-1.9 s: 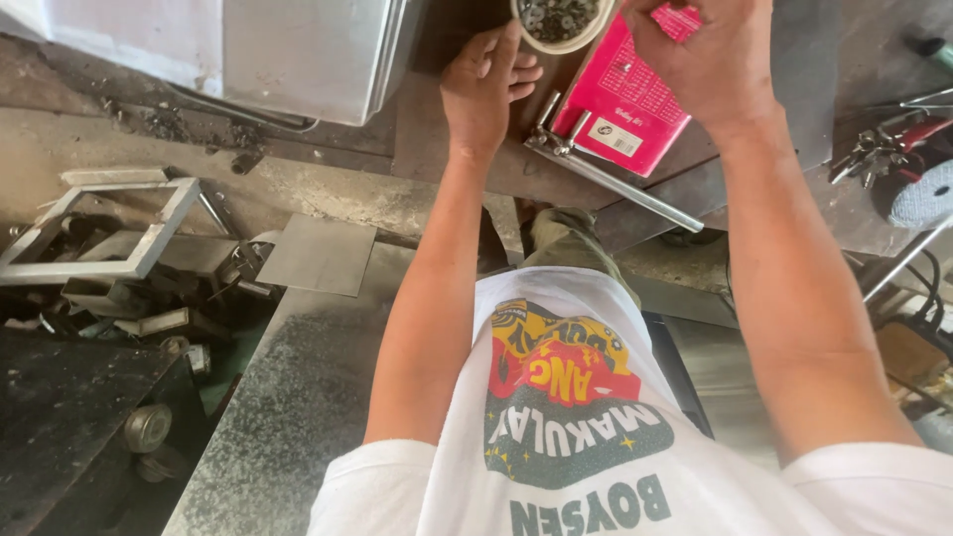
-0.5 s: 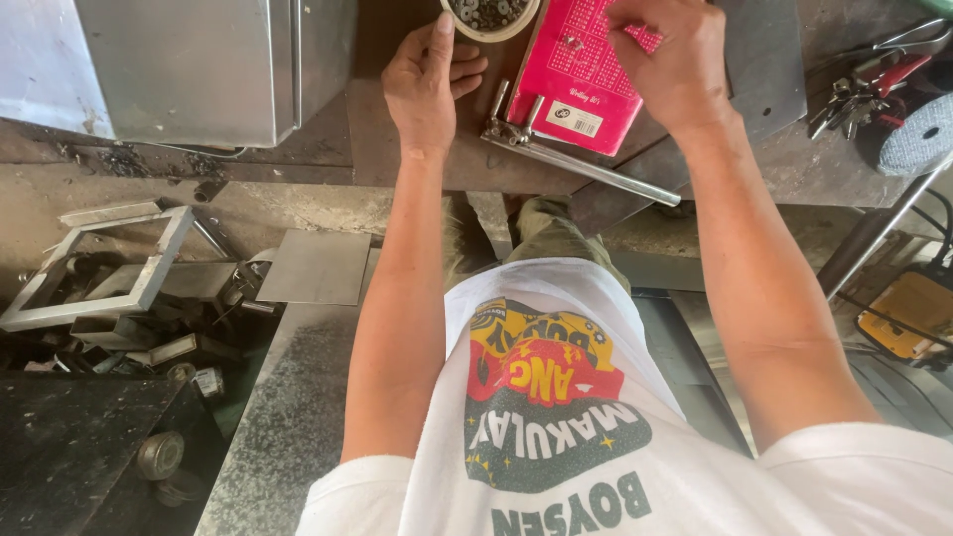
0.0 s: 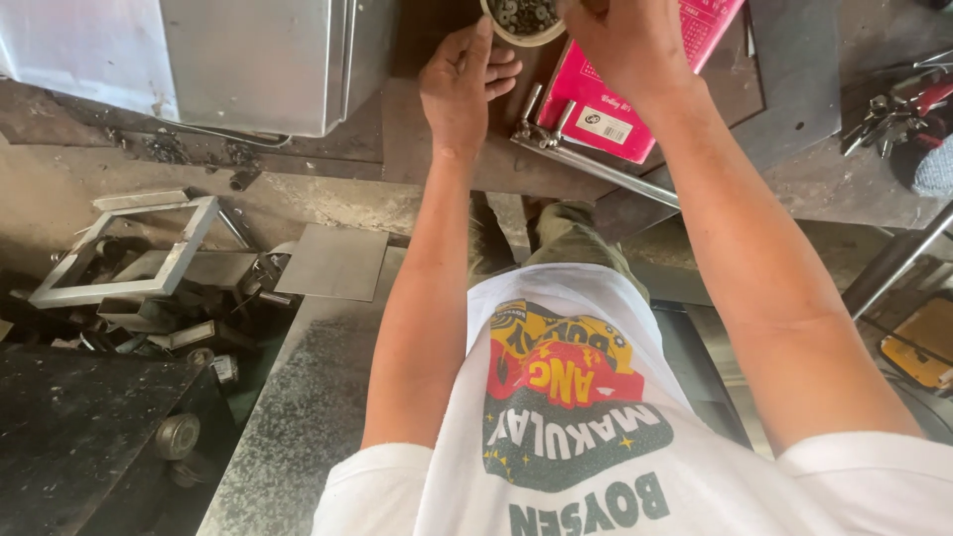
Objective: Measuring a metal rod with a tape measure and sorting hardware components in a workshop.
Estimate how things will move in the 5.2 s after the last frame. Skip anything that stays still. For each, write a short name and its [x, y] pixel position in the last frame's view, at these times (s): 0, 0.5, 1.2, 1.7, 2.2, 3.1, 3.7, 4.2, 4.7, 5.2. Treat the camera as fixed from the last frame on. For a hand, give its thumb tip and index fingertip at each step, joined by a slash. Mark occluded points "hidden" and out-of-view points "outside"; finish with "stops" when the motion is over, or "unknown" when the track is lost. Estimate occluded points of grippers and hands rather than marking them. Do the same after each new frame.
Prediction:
cream plastic cup: [526, 13] [524, 16] [517, 18] [525, 21] [544, 14] [555, 10] [553, 1] [553, 7] [552, 0] outside
pile of metal washers and screws: [524, 12] [523, 13] [514, 15] [522, 18] [542, 11] [553, 5] outside [551, 3] outside outside
left hand: [480, 31]/[493, 31] [479, 28]/[493, 32] [477, 31]/[490, 32] [481, 38]/[494, 46] [567, 58]/outside [576, 57]/outside [575, 61]/outside [575, 58]/outside [575, 51]/outside [565, 55]/outside

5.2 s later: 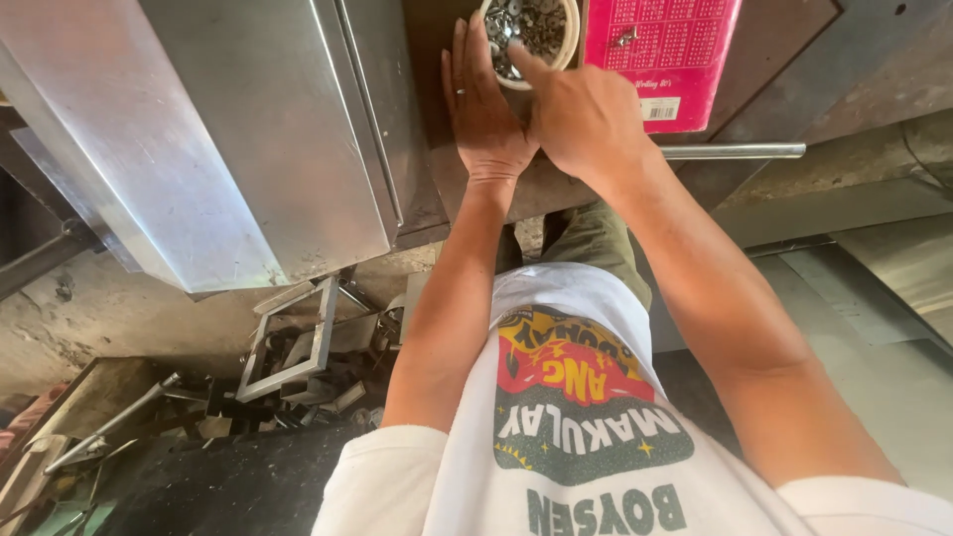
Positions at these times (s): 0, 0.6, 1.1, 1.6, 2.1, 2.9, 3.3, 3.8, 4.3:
cream plastic cup: [530, 37] [529, 35] [531, 34] [522, 39] [526, 39] [538, 37] [542, 34] [511, 37] [511, 37]
steel rod with welded prongs: [685, 152] [685, 152] [685, 152] [685, 152] [685, 152] [685, 152] [685, 152] [681, 161] [809, 48]
pile of metal washers and screws: [527, 33] [524, 29] [527, 28] [520, 36] [522, 38] [535, 35] [538, 34] [509, 39] [509, 39]
left hand: [553, 82]/[475, 27] [556, 82]/[477, 27] [559, 85]/[477, 27] [560, 79]/[475, 27] [563, 80]/[473, 27] [570, 82]/[470, 24] [566, 83]/[476, 27] [520, 123]/[504, 104] [518, 123]/[508, 122]
right hand: [554, 85]/[523, 28] [558, 83]/[528, 36] [559, 91]/[528, 36] [574, 46]/outside [580, 36]/[586, 25] [593, 26]/[594, 25] [650, 78]/[651, 71] [623, 171]/[625, 152] [807, 92]/[827, 70]

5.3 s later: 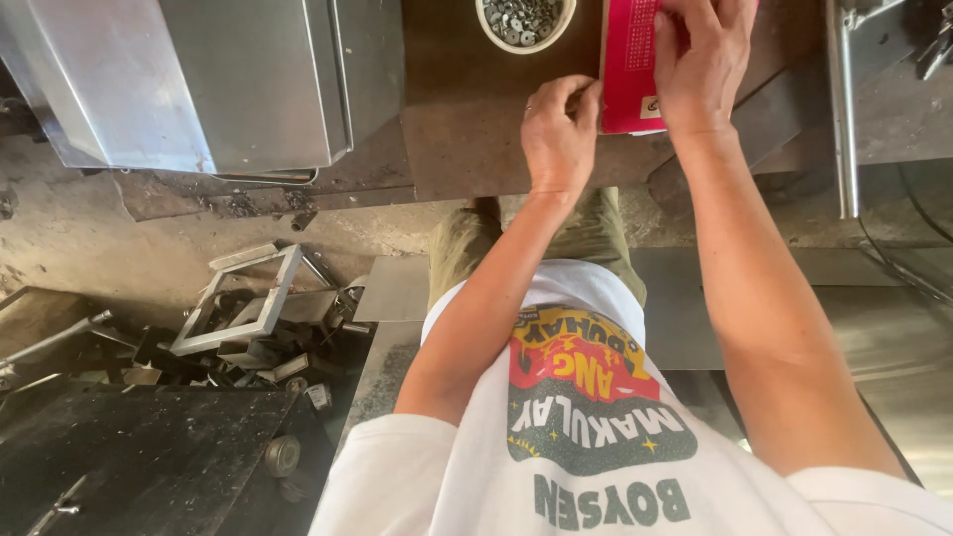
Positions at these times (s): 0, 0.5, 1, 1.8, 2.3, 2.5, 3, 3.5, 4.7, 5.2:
cream plastic cup: [526, 13] [526, 13] [554, 12] [564, 76] [546, 83] [563, 82] [595, 91] [602, 97] [748, 249] [828, 307]
pink notebook: [648, 52] [701, 60] [708, 68] [692, 94] stops
pile of metal washers and screws: [523, 15] [523, 15] [548, 13] [556, 74] [530, 86] [537, 81] [554, 77] [559, 64] stops
left hand: [595, 86]/[589, 85] [528, 27]/[525, 21] outside [579, 132]/[483, 42] [571, 112]/[489, 49] [570, 111]/[493, 51] [577, 116]/[498, 47] [578, 120]/[501, 49] [619, 139]/[580, 63] [718, 193]/[741, 150]
right hand: [669, 27]/[668, 7] [696, 16]/outside [701, 26]/outside [570, 108]/[594, 65] [543, 128]/[574, 84] [553, 127]/[587, 86] [588, 124]/[626, 88] [603, 125]/[639, 86] [778, 286]/[788, 261] [813, 311]/[846, 319]

